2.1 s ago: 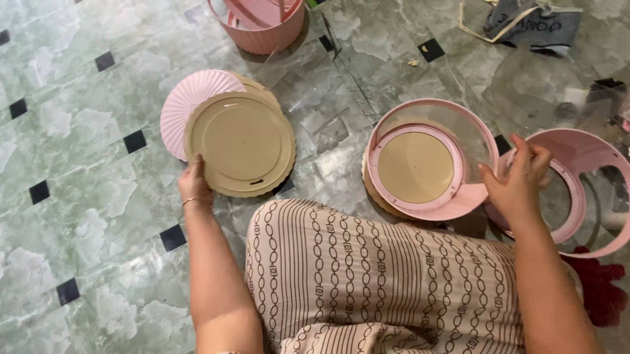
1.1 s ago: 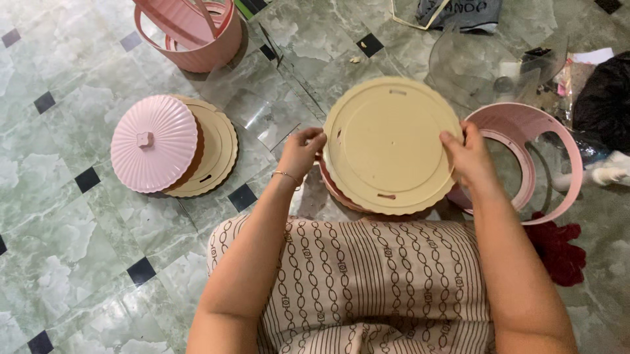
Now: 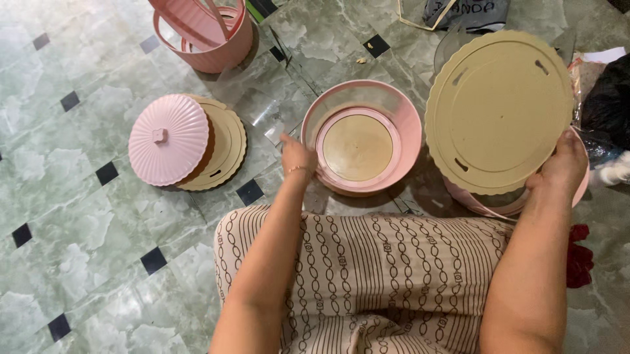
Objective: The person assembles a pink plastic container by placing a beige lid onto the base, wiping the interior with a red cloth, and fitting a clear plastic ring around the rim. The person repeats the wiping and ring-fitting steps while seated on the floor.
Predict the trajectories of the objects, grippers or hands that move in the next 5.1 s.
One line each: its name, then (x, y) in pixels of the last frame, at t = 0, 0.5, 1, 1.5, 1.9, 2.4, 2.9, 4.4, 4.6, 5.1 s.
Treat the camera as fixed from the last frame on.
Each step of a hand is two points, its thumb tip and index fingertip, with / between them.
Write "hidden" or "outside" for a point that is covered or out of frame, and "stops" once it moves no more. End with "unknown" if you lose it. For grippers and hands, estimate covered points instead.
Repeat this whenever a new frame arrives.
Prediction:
beige scalloped lid with slots: (500, 112) (509, 117) (515, 133) (459, 128) (403, 125) (368, 44) (396, 79) (393, 117) (388, 122) (358, 89)
pink container with beige base: (361, 139) (388, 128) (382, 137) (370, 128) (386, 153) stops
left hand: (308, 149)/(288, 141) (368, 104)/(358, 95) (363, 81)/(358, 82) (328, 122)/(318, 131) (334, 91)/(352, 100) (303, 77)/(318, 72) (316, 103)/(331, 90) (330, 117)/(326, 112) (327, 129)/(323, 120) (287, 101)/(290, 102)
right hand: (569, 132)/(557, 120) (577, 135)/(566, 129) (576, 132)/(566, 127) (526, 102)/(518, 99) (459, 70)/(451, 71) (477, 79)/(457, 79) (466, 84)/(455, 71) (461, 109)/(460, 103) (454, 115)/(455, 110) (436, 60)/(432, 59)

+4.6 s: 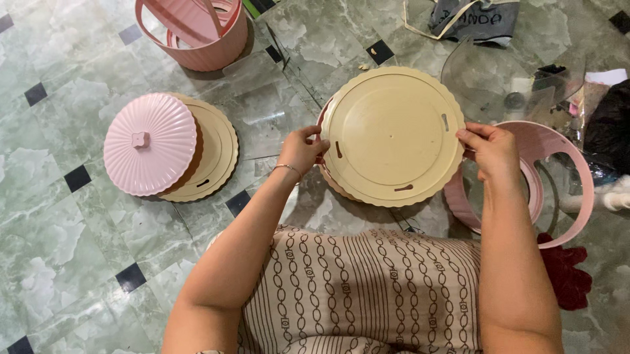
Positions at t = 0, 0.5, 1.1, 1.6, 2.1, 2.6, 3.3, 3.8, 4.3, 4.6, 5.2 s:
beige scalloped lid with slots: (392, 136) (363, 101) (348, 96) (343, 96) (379, 137) (377, 136) (376, 134) (328, 119) (327, 120) (349, 123) (349, 120)
pink container with beige base: (330, 177) (330, 177) (330, 177) (330, 177) (330, 177) (330, 177) (330, 177) (345, 178) (344, 179) (342, 185) (358, 186)
left hand: (326, 142)/(321, 130) (284, 111)/(286, 112) (271, 105)/(272, 105) (270, 121)/(270, 121) (320, 150)/(314, 152) (318, 149)/(312, 151) (315, 131)/(311, 132) (275, 89)/(275, 90) (275, 91)/(277, 94) (289, 101)/(286, 101) (288, 91)/(289, 94)
right hand: (461, 132)/(462, 126) (451, 76)/(445, 73) (424, 72)/(421, 71) (415, 66)/(414, 63) (439, 116)/(439, 114) (437, 117)/(439, 115) (439, 128)/(440, 128) (395, 150)/(385, 143) (389, 155)/(385, 143) (413, 143)/(407, 136) (419, 134)/(416, 135)

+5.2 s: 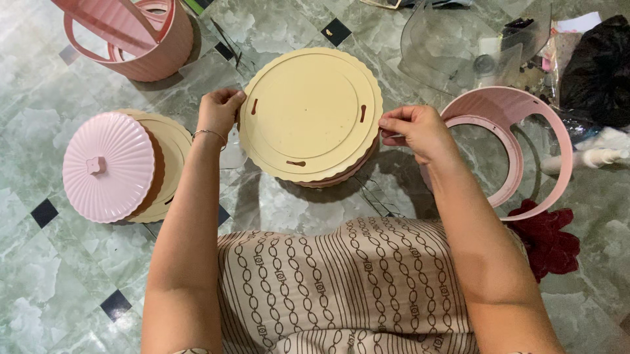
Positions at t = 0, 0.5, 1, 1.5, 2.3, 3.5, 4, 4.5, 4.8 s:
beige scalloped lid with slots: (310, 113) (298, 88) (204, 62) (235, 73) (330, 127) (325, 133) (327, 133) (324, 113) (304, 92)
pink container with beige base: (330, 181) (330, 171) (326, 131) (328, 139) hidden hidden hidden (329, 178) (319, 153)
left hand: (242, 93)/(245, 96) (218, 73)/(220, 71) (117, 88)/(120, 82) (135, 85)/(139, 79) (260, 108)/(259, 113) (257, 118)/(254, 117) (261, 118)/(258, 119) (273, 114)/(264, 114) (258, 88)/(257, 95)
right hand: (383, 118)/(382, 119) (389, 97)/(380, 93) (346, 205)/(340, 188) (346, 206)/(336, 195) (400, 146)/(400, 137) (390, 149)/(396, 148) (389, 148)/(395, 144) (386, 128)/(391, 126) (365, 118)/(373, 74)

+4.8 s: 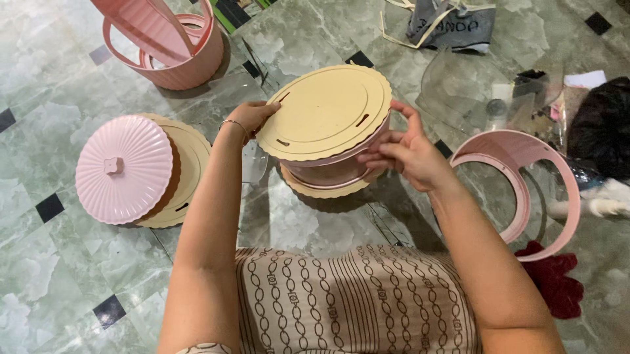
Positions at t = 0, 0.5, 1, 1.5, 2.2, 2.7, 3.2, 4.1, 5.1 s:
beige scalloped lid with slots: (324, 112) (311, 111) (308, 90) (296, 86) (303, 92) (339, 142) (358, 153) (364, 123) (359, 135)
pink container with beige base: (333, 171) (324, 166) (313, 143) (312, 136) (317, 146) (342, 206) (356, 216) (367, 171) (375, 195)
left hand: (279, 104)/(275, 109) (273, 95)/(274, 99) (291, 121)/(297, 80) (303, 118)/(303, 89) (310, 127)/(314, 101) (294, 117)/(282, 98) (316, 189)/(310, 194) (356, 159)/(355, 125) (294, 157)/(303, 145)
right hand: (382, 144)/(392, 103) (354, 144)/(340, 101) (332, 124)/(325, 93) (321, 113)/(323, 90) (326, 126)/(333, 101) (394, 172)/(390, 151) (387, 168)/(398, 137) (392, 163)/(374, 127) (328, 206)/(325, 181)

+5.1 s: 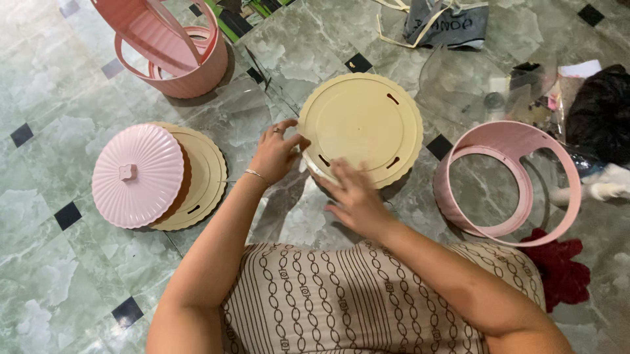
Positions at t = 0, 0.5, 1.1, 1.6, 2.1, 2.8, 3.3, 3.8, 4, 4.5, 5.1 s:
beige scalloped lid with slots: (360, 130) (353, 136) (355, 135) (358, 135) (363, 137) (364, 134) (359, 135) (361, 138) (357, 133) (359, 134) (360, 143)
pink container with beige base: (379, 188) (355, 197) (348, 196) (347, 196) (349, 195) (343, 196) (339, 197) hidden hidden hidden (363, 215)
dark red cloth: (558, 266) (552, 273) (439, 180) (391, 100) (378, 131) (342, 154) (383, 186) (353, 140) (384, 154) (338, 182) (442, 260)
left hand: (299, 155)/(306, 143) (341, 183)/(327, 143) (291, 130)/(294, 123) (300, 132)/(301, 122) (301, 131)/(303, 122) (298, 131)/(303, 121) (297, 131)/(303, 120) (299, 133)/(304, 124) (298, 131)/(303, 122) (303, 129)/(292, 118) (353, 170)/(340, 134)
right hand: (334, 200)/(330, 175) (538, 267)/(572, 244) (434, 183)/(436, 155) (373, 117)/(383, 87) (345, 104)/(349, 83) (314, 129)/(316, 106) (380, 173)/(393, 157) (337, 100)/(345, 82) (392, 115)/(405, 99) (318, 155)/(317, 137) (433, 189)/(448, 183)

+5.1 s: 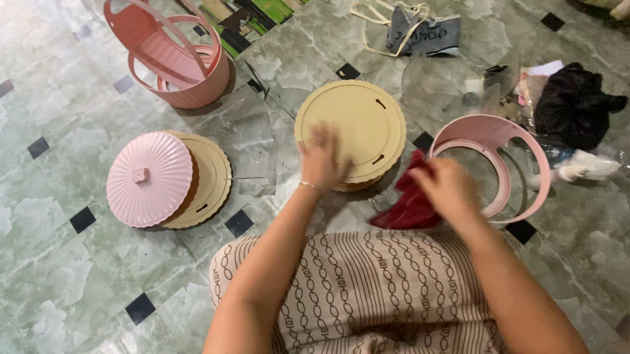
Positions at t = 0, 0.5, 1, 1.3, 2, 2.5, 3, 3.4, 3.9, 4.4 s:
beige scalloped lid with slots: (349, 131) (335, 91) (346, 106) (341, 138) (342, 133) stops
pink container with beige base: (352, 186) (353, 138) (370, 162) (370, 201) (351, 206) (351, 206) (351, 206) (351, 206) hidden hidden
pink ring frame with window openings: (485, 169) (485, 169) (485, 169) (485, 169) (487, 166) (445, 131) (355, 140) (359, 153) (360, 126) (361, 113)
dark red cloth: (411, 199) (609, 280) (548, 264) (545, 250) stops
left hand: (346, 160)/(332, 129) (321, 122)/(335, 105) (328, 140)/(333, 131) (331, 181)/(329, 176) (356, 247)/(346, 234) (363, 177)/(338, 146) (260, 151)/(295, 136) (270, 140)/(289, 115) (269, 122)/(305, 124) (278, 121)/(312, 126)
right hand: (415, 171)/(429, 166) outside (551, 228)/(569, 239) (542, 208)/(561, 215) (537, 188)/(538, 168) (504, 171)/(502, 153) (493, 116)/(437, 119) (464, 106)/(402, 108) (430, 103)/(402, 94) (433, 87)/(398, 86)

